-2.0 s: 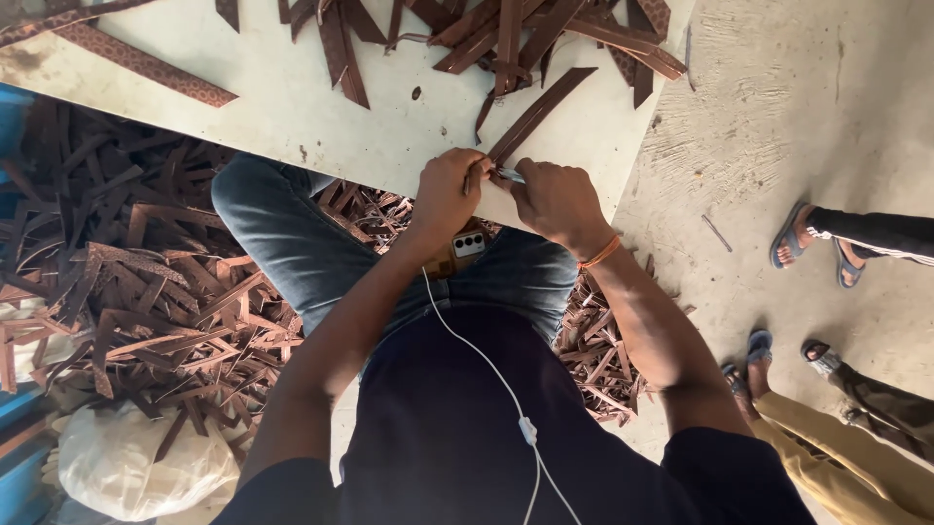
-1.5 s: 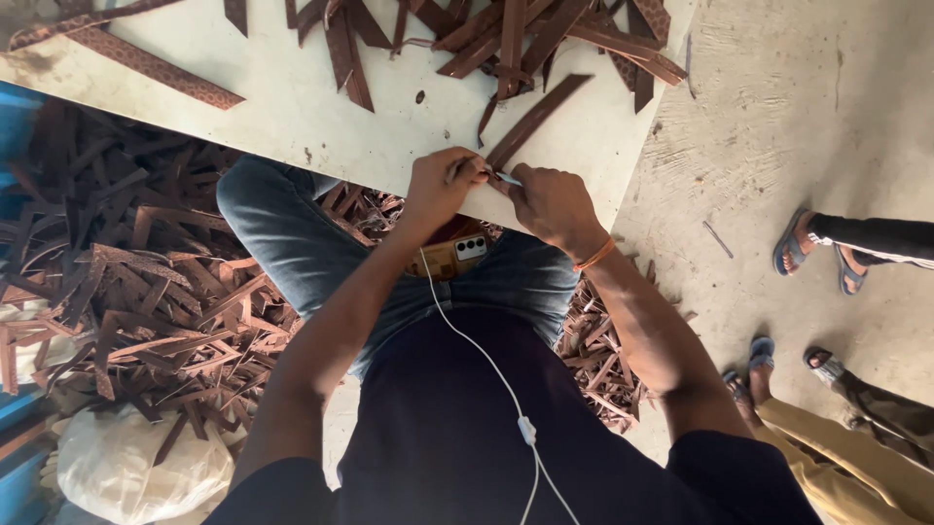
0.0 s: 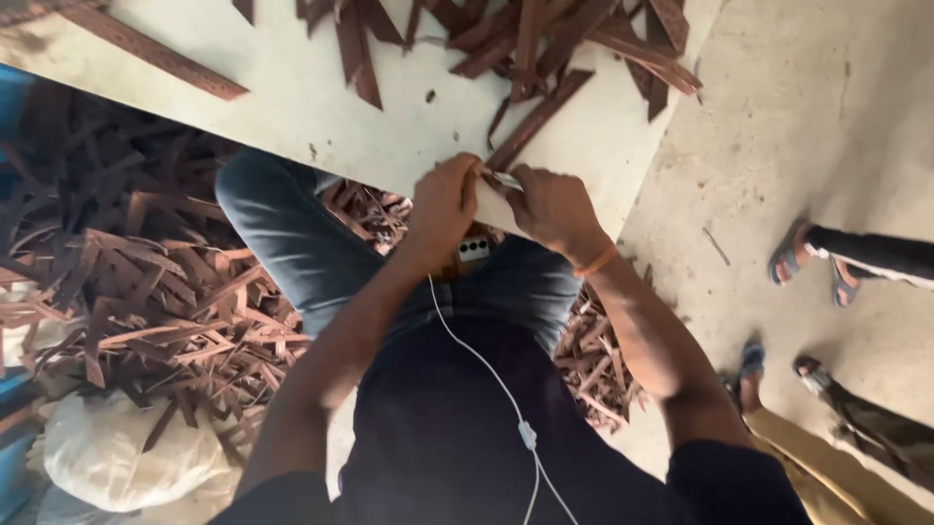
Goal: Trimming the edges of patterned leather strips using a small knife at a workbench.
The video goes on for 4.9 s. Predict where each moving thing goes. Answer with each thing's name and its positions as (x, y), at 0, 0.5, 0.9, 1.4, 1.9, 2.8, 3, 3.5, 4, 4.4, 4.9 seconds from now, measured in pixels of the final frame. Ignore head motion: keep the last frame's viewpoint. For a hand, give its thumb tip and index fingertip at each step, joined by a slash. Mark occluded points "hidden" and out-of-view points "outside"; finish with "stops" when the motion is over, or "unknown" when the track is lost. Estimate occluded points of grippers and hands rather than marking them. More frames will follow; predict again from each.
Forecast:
small metal snips with red handle: (502, 179) (503, 180) (504, 178) (495, 174) (489, 175) (499, 224) (393, 305) (544, 77) (558, 182) (555, 198) (562, 187)
V-shaped brown leather strip: (537, 120) (538, 124) (536, 122) (535, 120) (536, 122) (511, 158) hidden hidden hidden hidden hidden
V-shaped brown leather strip: (527, 48) (527, 48) (527, 48) (527, 48) (527, 48) (527, 48) (527, 48) (527, 48) (504, 126) (522, 146) (519, 205)
left hand: (474, 173)/(476, 165) (476, 173)/(476, 167) (464, 159)/(468, 166) (457, 158)/(468, 165) (454, 157)/(464, 162) (356, 227)/(368, 239) (397, 218)/(409, 222) (441, 234)/(444, 237) (502, 201)/(507, 203) (508, 194)/(518, 187) (491, 186)/(522, 154)
right hand: (508, 195)/(517, 184) (503, 190)/(516, 185) (500, 186)/(514, 184) (488, 181)/(505, 181) (487, 186)/(506, 185) (482, 227)/(498, 204) (377, 311)/(365, 262) (517, 81)/(538, 49) (542, 170)/(537, 151) (518, 197)/(528, 193) (529, 185)/(533, 180)

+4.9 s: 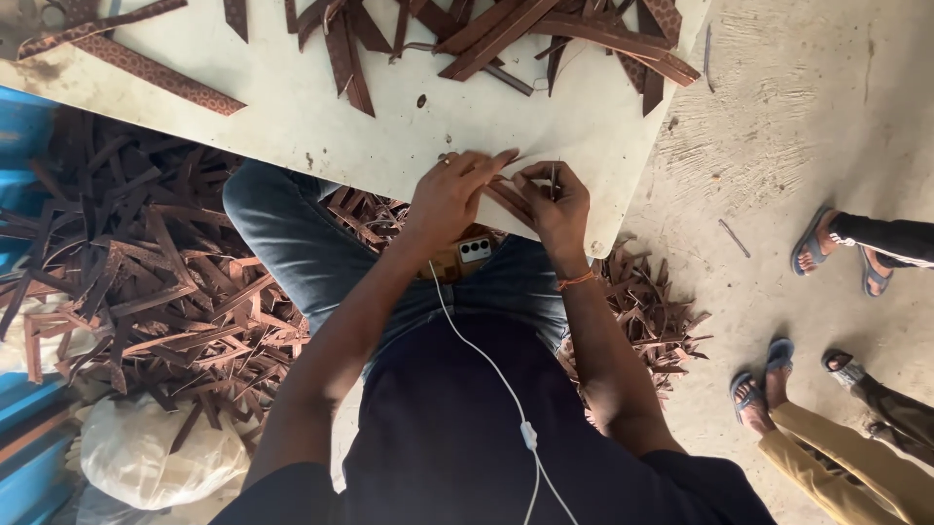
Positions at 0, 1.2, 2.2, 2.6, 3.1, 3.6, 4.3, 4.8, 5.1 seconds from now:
small metal snips with red handle: (553, 181) (529, 183) (504, 184) (504, 184) (498, 179) (525, 190) (502, 171) stops
V-shaped brown leather strip: (511, 200) (516, 112) (511, 114) (512, 111) (504, 112) (506, 107) stops
left hand: (481, 183)/(510, 149) (487, 173)/(483, 169) (483, 180)/(483, 175) (482, 180)/(482, 176) (472, 178)/(474, 174) (482, 202)/(488, 172) (478, 178)/(480, 171) (479, 181)/(481, 171) (477, 191)/(483, 172)
right hand: (520, 180)/(524, 175) (508, 182)/(522, 178) (500, 189)/(525, 193) (503, 190)/(523, 190) (493, 187)/(514, 192) (512, 203)/(527, 174) (500, 178)/(521, 176) stops

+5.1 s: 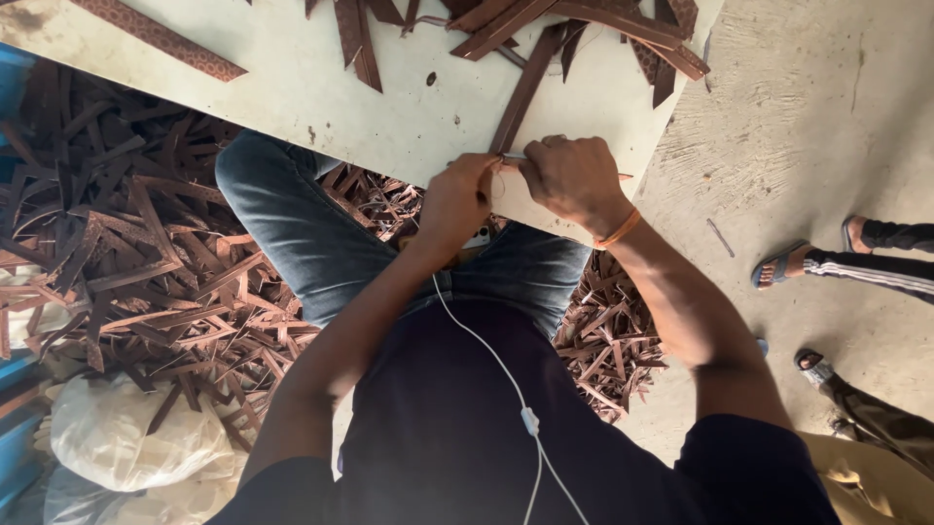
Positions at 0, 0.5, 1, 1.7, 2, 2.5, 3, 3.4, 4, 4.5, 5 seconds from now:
small metal snips with red handle: (515, 160) (522, 160) (517, 153) (566, 172) (521, 172) (519, 165) (534, 163) (543, 177) (520, 158) (556, 171) (514, 163)
V-shaped brown leather strip: (524, 90) (525, 96) (519, 90) (526, 96) (527, 93) (526, 94) (527, 96) (534, 106) (535, 92) (523, 107) (520, 103)
right hand: (514, 163)/(540, 171) (507, 159)/(520, 160) (517, 159)/(527, 155) (534, 168)/(567, 143) (519, 177)/(533, 173) (522, 172)/(535, 174) (522, 169)/(534, 160) (528, 178)/(543, 185) (509, 162)/(523, 153) (517, 171)/(544, 151) (516, 167)/(532, 166)

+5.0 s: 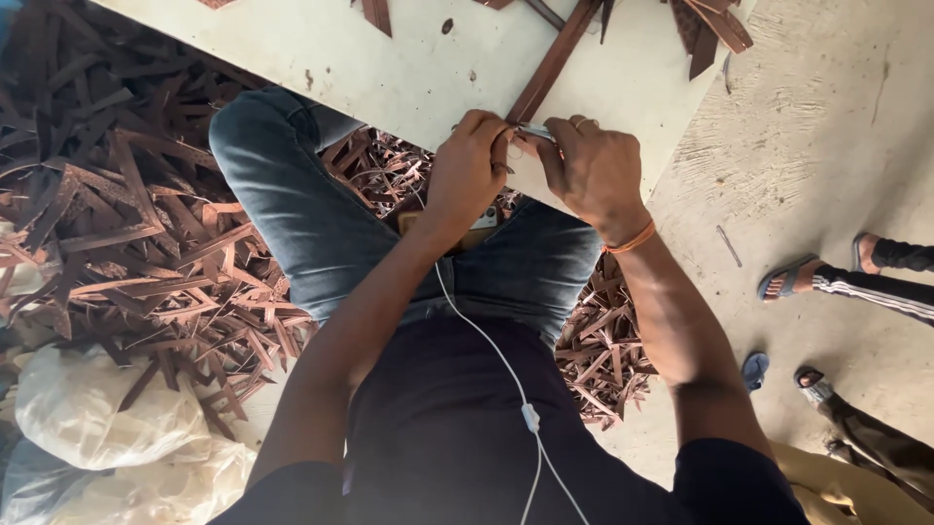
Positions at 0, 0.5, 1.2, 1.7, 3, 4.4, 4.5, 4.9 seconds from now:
small metal snips with red handle: (537, 133) (535, 133) (530, 138) (534, 139) (519, 125) (654, 58) (640, 95) (576, 159)
V-shaped leather strip with loose trim: hidden hidden hidden hidden hidden hidden (633, 40) (618, 99)
left hand: (506, 135)/(507, 128) (506, 134)/(506, 129) (500, 139)/(499, 129) (491, 137)/(495, 127) (480, 123)/(489, 126) (418, 155)/(420, 149) (415, 161)/(415, 155) (440, 203)/(441, 193)
right hand: (539, 137)/(556, 137) (534, 136)/(555, 137) (531, 144)/(549, 142) (534, 143)/(546, 141) (527, 131)/(539, 136) (646, 57)/(671, 26) (625, 94)/(650, 67) (575, 147)/(560, 109)

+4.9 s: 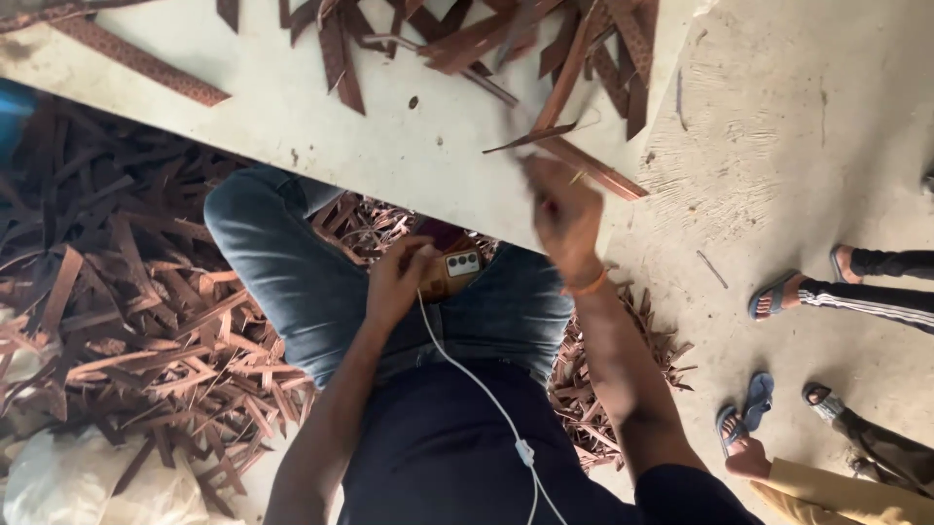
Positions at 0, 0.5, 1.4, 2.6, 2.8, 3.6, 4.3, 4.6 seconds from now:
small metal snips with red handle: (546, 201) (549, 265) (521, 170) (533, 172) (522, 159) (523, 199) (499, 192) (494, 186)
V-shaped brown leather strip: hidden (486, 144) (490, 106) (489, 107) (491, 108) (510, 124) stops
left hand: (428, 250)/(428, 242) (462, 220)/(475, 191) (462, 179)/(462, 166) (463, 181)/(459, 168) (464, 182)/(462, 167) (478, 181)/(474, 182) (470, 190)/(470, 178) (474, 198)/(473, 184)
right hand: (544, 191)/(526, 160) (549, 253)/(537, 227) (511, 165)/(509, 140) (495, 166)/(507, 159) (497, 156)/(520, 142) (512, 190)/(518, 189) (495, 193)/(514, 197) (494, 193)/(514, 198)

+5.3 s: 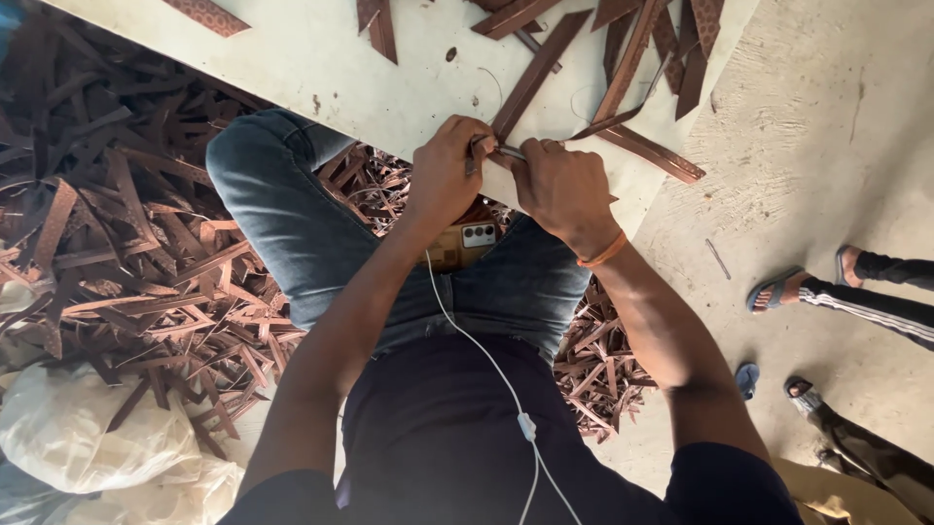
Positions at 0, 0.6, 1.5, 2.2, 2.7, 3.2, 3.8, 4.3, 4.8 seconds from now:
left hand: (490, 141)/(486, 137) (485, 147)/(485, 140) (471, 147)/(467, 140) (475, 151)/(471, 142) (471, 145)/(468, 140) (471, 145)/(467, 142) (465, 139)/(462, 138) (461, 139)/(458, 139) (433, 133)/(441, 132)
right hand: (508, 160)/(533, 166) (504, 162)/(528, 166) (506, 160)/(528, 162) (501, 156)/(524, 164) (499, 157)/(522, 161) (503, 156)/(525, 158) (505, 162)/(519, 145) (499, 159)/(521, 152) (498, 156)/(506, 146)

